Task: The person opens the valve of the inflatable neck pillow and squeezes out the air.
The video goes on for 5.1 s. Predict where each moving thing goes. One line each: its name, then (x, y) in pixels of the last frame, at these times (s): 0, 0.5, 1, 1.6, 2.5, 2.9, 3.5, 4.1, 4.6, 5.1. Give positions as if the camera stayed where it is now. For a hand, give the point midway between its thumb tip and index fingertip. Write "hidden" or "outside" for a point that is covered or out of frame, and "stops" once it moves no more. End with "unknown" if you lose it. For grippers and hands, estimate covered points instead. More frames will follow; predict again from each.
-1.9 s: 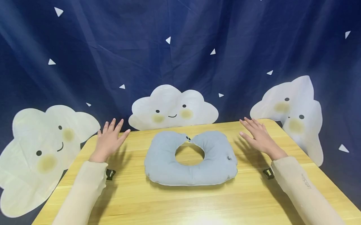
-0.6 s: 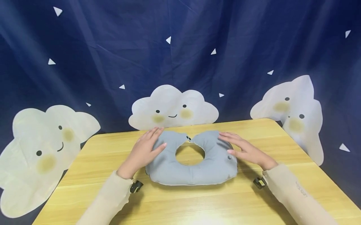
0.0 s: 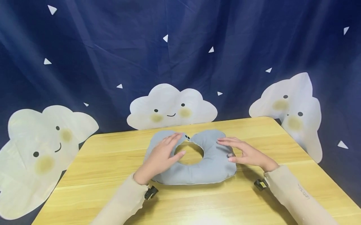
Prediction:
gray inflatable neck pillow: (190, 171) (190, 171) (190, 171) (181, 166) stops
left hand: (183, 143) (204, 148) (217, 152) (222, 153) stops

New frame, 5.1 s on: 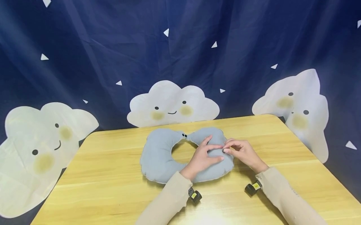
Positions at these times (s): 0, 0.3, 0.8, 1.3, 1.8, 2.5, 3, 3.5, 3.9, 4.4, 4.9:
right hand: (224, 151) (224, 150) (225, 149) (227, 151) (227, 152) (223, 155) (222, 157) (221, 157) stops

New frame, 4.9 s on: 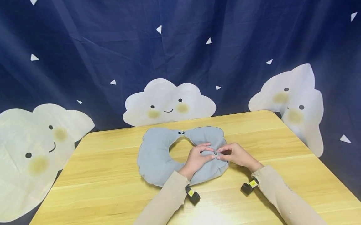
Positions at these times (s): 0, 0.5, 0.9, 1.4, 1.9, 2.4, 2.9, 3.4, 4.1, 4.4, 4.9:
gray inflatable neck pillow: (178, 167) (178, 167) (177, 167) (177, 166) (182, 169) stops
left hand: (214, 154) (214, 155) (213, 155) (213, 155) (198, 144) (163, 135) (162, 137) (162, 140) (163, 142) stops

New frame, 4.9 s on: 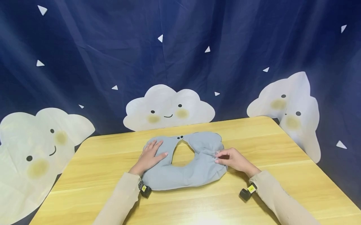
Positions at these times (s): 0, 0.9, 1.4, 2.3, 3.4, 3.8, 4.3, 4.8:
left hand: (163, 147) (164, 149) (164, 150) (168, 153) (183, 173) (184, 175) (197, 163) (207, 160)

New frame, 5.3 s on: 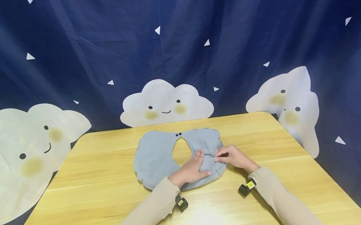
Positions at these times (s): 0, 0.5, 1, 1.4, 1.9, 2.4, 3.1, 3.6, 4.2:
gray inflatable neck pillow: (176, 171) (176, 171) (177, 173) (191, 174) (189, 176) (190, 178) (190, 179) (189, 178) (183, 174)
left hand: (206, 162) (208, 165) (206, 159) (209, 134) (215, 135) (214, 138) (215, 142) (214, 143) (189, 132)

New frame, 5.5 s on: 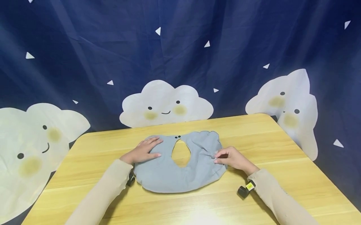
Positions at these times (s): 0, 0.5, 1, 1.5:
left hand: (160, 147) (160, 149) (176, 171) (177, 175)

